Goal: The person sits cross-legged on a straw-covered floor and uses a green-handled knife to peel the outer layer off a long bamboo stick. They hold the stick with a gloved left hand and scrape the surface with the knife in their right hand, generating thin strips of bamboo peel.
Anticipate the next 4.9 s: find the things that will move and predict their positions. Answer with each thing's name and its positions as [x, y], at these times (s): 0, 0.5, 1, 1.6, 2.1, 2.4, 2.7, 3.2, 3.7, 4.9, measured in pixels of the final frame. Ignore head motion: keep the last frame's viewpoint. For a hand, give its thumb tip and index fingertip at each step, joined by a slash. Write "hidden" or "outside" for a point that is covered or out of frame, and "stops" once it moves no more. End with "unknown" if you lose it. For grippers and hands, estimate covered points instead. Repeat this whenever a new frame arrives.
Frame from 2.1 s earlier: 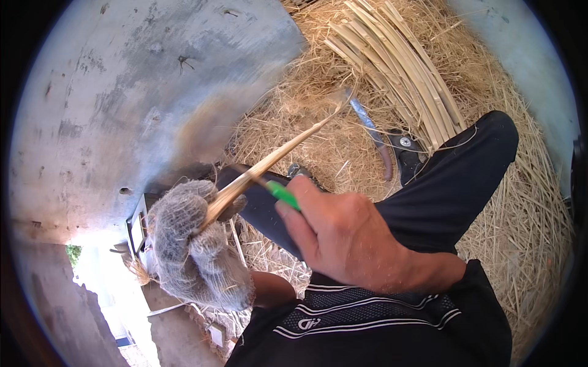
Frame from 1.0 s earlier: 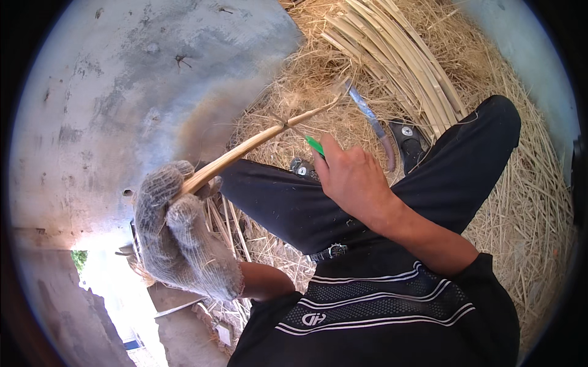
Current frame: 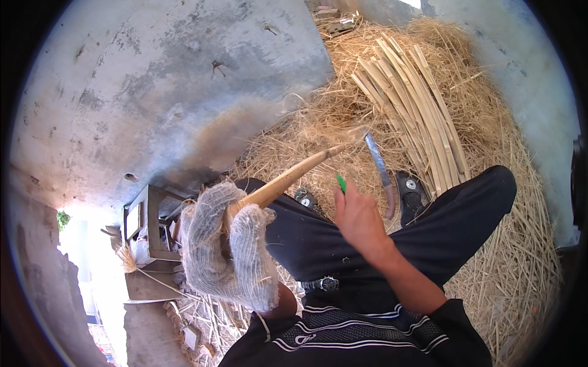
long bamboo stick: [294, 173] [288, 193] [289, 186] [261, 181] [276, 180] [274, 181] [259, 172] [270, 169] [287, 160] [302, 160]
green-handled knife: [341, 181] [300, 207] [298, 188] [381, 184] [344, 166] [304, 171] [285, 171] [296, 176] [326, 158] [334, 148]
left hand: [249, 202]/[219, 191] [240, 230]/[217, 218] [225, 225]/[199, 204] [190, 197]/[183, 186] [206, 203]/[202, 189] [191, 217]/[184, 196] [178, 201]/[176, 185] [193, 186]/[201, 182] [197, 181]/[205, 180] [204, 161]/[219, 165]
right hand: [333, 195]/[341, 193] [301, 225]/[316, 223] [298, 204]/[309, 200] [377, 197]/[383, 189] [340, 174]/[346, 173] [302, 182]/[311, 178] [287, 185]/[297, 180] [300, 189]/[311, 186] [327, 169]/[335, 166] [334, 154]/[339, 158]

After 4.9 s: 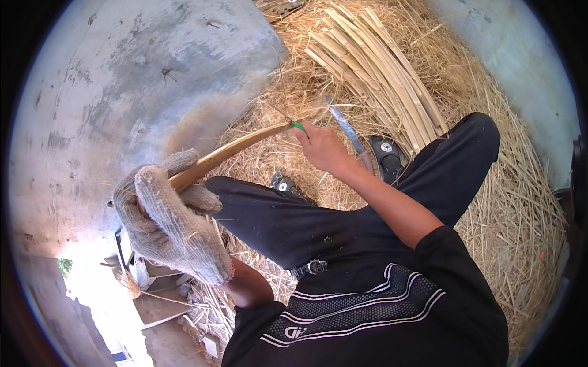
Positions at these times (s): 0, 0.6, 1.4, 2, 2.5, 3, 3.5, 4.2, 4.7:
long bamboo stick: [239, 145] [241, 131] [223, 135] [232, 144] [219, 149] [225, 159] [224, 165] [238, 167] [229, 163]
green-handled knife: [296, 125] [326, 124] [257, 141] [269, 140] [319, 144] [271, 158] [252, 165] [282, 151] [261, 146]
left hand: [142, 171]/[160, 170] [142, 162]/[126, 163] [126, 161]/[141, 164] [137, 167]/[149, 170] [143, 158]/[149, 158] [150, 194]/[159, 192] [158, 200]/[163, 198] [150, 196]/[163, 191] [149, 184]/[156, 182]
right hand: [296, 131]/[304, 134] [322, 124]/[330, 137] [261, 157]/[270, 155] [268, 152]/[278, 150] [319, 152]/[324, 152] [274, 174]/[283, 170] [253, 185]/[265, 181] [287, 161]/[298, 158] [277, 154]/[285, 151]

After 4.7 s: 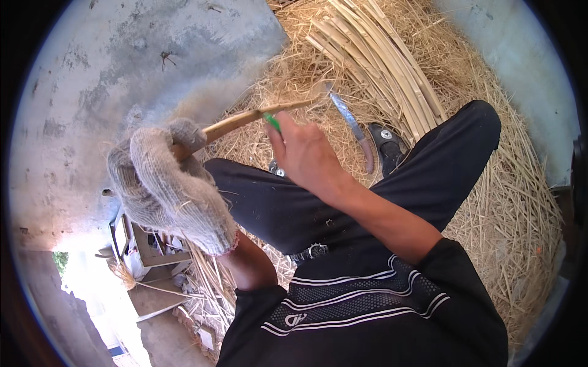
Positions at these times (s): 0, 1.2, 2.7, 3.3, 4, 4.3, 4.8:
long bamboo stick: [246, 117] [245, 118] [279, 114] [279, 100] [282, 111] [288, 109] [262, 108]
green-handled knife: [270, 119] [273, 124] [311, 116] [347, 126] [286, 128] [316, 120] [274, 123]
left hand: [155, 135]/[163, 134] [147, 145]/[158, 152] [166, 162]/[182, 167] [165, 131]/[179, 141] [171, 153]/[190, 160] [182, 144]/[194, 158] [141, 143]/[164, 152]
right hand: [287, 128]/[295, 126] [275, 136]/[287, 133] [312, 124]/[322, 126] [340, 130]/[345, 129] [293, 146]/[305, 145] [317, 132]/[326, 129] [302, 128]/[310, 127]

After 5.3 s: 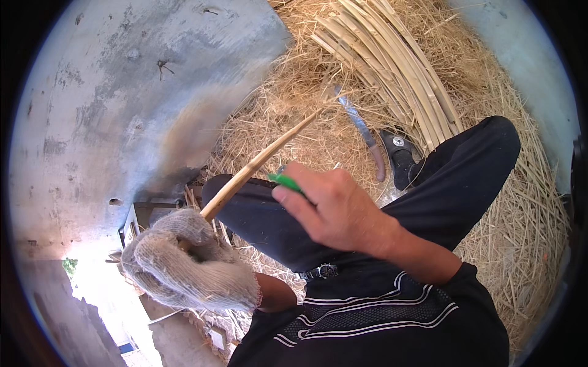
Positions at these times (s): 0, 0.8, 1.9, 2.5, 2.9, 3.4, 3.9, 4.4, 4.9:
long bamboo stick: [257, 161] [260, 160] [240, 188] [235, 200] [241, 212] [239, 227] [249, 222] [245, 217] [260, 205]
green-handled knife: [278, 179] [283, 154] [281, 179] [252, 219] [251, 233] [273, 196] [269, 237] [244, 246] [265, 221]
left hand: [136, 238]/[164, 230] [148, 226]/[170, 226] [192, 255]/[175, 234] [190, 276]/[170, 255] [198, 279]/[168, 251] [200, 266]/[171, 251] [219, 264]/[179, 249] [212, 261]/[177, 240] [214, 279]/[170, 244]
right hand: [285, 187]/[294, 181] [288, 167]/[299, 165] [281, 205]/[295, 201] [261, 250]/[277, 244] [269, 258]/[282, 250] [300, 205]/[309, 199] [274, 256]/[285, 246] [264, 258]/[277, 251] [275, 253]/[289, 243]

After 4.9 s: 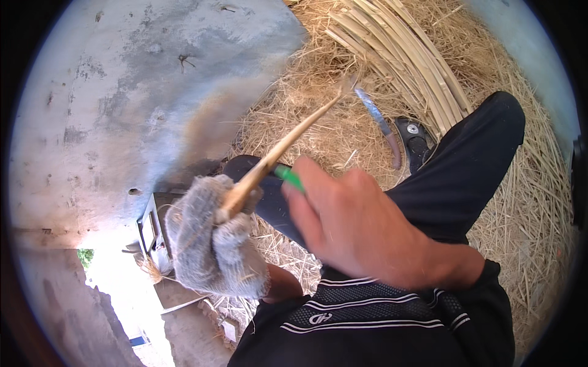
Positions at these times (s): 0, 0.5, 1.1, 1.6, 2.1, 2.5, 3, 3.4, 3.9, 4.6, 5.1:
long bamboo stick: [280, 148] [292, 131] [307, 92] [268, 102] [273, 103] [271, 101] [265, 102] [270, 95] [275, 99] [263, 107] [263, 102]
green-handled knife: [284, 172] [288, 157] [377, 130] [304, 116] [281, 133] [291, 121] [287, 120] [286, 121] [290, 134] [326, 108] [266, 149]
left hand: [231, 214]/[195, 184] [264, 167]/[247, 151] [275, 128]/[267, 116] [252, 130]/[240, 121] [242, 136]/[228, 133] [259, 134]/[241, 134] [254, 136]/[234, 132] [270, 131]/[247, 125] [272, 138]/[251, 126] [260, 136]/[241, 132] [238, 137]/[225, 135]
right hand: [292, 204]/[305, 194] [298, 177]/[311, 172] [371, 128]/[372, 126] [327, 127]/[331, 125] [288, 144]/[291, 133] [295, 133]/[306, 129] [298, 126]/[308, 121] [289, 135]/[302, 129] [289, 149]/[304, 144] [331, 125]/[335, 120] [283, 141]/[296, 138]

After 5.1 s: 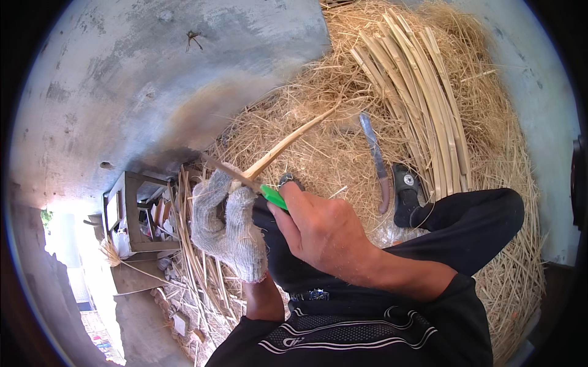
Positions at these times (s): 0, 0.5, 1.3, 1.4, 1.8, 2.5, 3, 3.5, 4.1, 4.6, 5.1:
long bamboo stick: [283, 145] [296, 138] [276, 151] [279, 149] [275, 147] [291, 127] [295, 129] [280, 118] [283, 127] [272, 124] [266, 135]
green-handled knife: [267, 192] [329, 145] [289, 173] [288, 179] [291, 168] [336, 140] [315, 131] [327, 124] [296, 140] [311, 122] [271, 146]
left hand: [242, 182]/[226, 175] [260, 183]/[237, 175] [254, 188]/[229, 176] [253, 189]/[230, 177] [241, 187]/[221, 172] [234, 164]/[220, 162] [234, 169]/[223, 169] [205, 155]/[202, 153] [219, 169]/[208, 161] [212, 160]/[200, 151] [215, 167]/[204, 154]
right hand: [290, 189]/[305, 187] [325, 164]/[335, 166] [301, 195]/[302, 176] [300, 195]/[307, 183] [295, 193]/[310, 191] [331, 157]/[341, 159] [319, 147]/[329, 147] [318, 141]/[327, 146] [309, 148]/[318, 148] [308, 133]/[319, 137] [274, 159]/[287, 157]

